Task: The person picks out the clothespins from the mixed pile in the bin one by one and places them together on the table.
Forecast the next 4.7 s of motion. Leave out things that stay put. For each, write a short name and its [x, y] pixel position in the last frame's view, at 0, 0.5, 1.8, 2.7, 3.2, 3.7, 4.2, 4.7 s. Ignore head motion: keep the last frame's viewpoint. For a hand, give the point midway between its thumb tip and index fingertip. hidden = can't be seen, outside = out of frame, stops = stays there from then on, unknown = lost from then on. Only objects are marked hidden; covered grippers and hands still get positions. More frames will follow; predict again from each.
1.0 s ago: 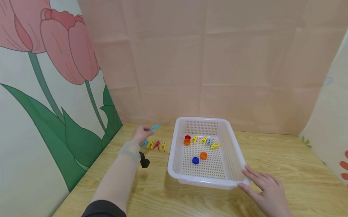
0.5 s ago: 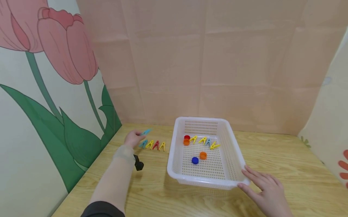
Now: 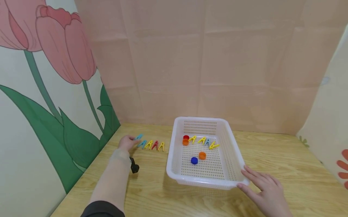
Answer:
left hand: [143, 140] [141, 142] [140, 141] [165, 119] [190, 112] [208, 120] [214, 128] [218, 140]

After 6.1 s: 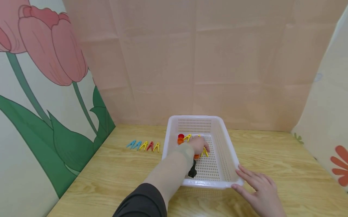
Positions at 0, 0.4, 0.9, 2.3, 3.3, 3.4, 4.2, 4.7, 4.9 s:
yellow clothespin: [205, 151] [205, 149] [206, 148] [210, 140] [206, 132] [205, 130] [177, 124] [159, 126] [151, 129]

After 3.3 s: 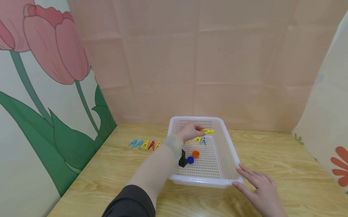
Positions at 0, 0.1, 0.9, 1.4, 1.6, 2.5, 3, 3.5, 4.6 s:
yellow clothespin: [208, 131] [206, 130] [179, 124] [161, 125] [153, 128] [153, 149] [152, 156] [152, 157] [152, 159]
left hand: [212, 133] [211, 131] [184, 125] [167, 127] [160, 130] [158, 153] [160, 161] [161, 162] [158, 134]

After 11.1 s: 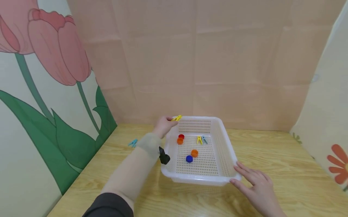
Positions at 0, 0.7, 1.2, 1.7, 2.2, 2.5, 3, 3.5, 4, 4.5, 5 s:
yellow clothespin: hidden [153, 131] [146, 148] [146, 152] [147, 152] [147, 153] [145, 155] stops

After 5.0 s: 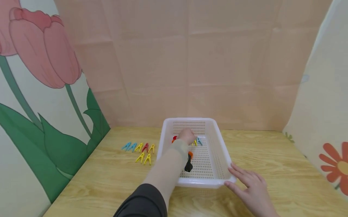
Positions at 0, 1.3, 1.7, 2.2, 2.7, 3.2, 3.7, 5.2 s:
yellow clothespin: [195, 142] [195, 142] [194, 142] [193, 142] [193, 143] [193, 145] [194, 144] [175, 126]
left hand: [201, 138] [202, 144] [201, 145] [200, 147] [199, 146] [198, 148] [197, 146] [183, 127]

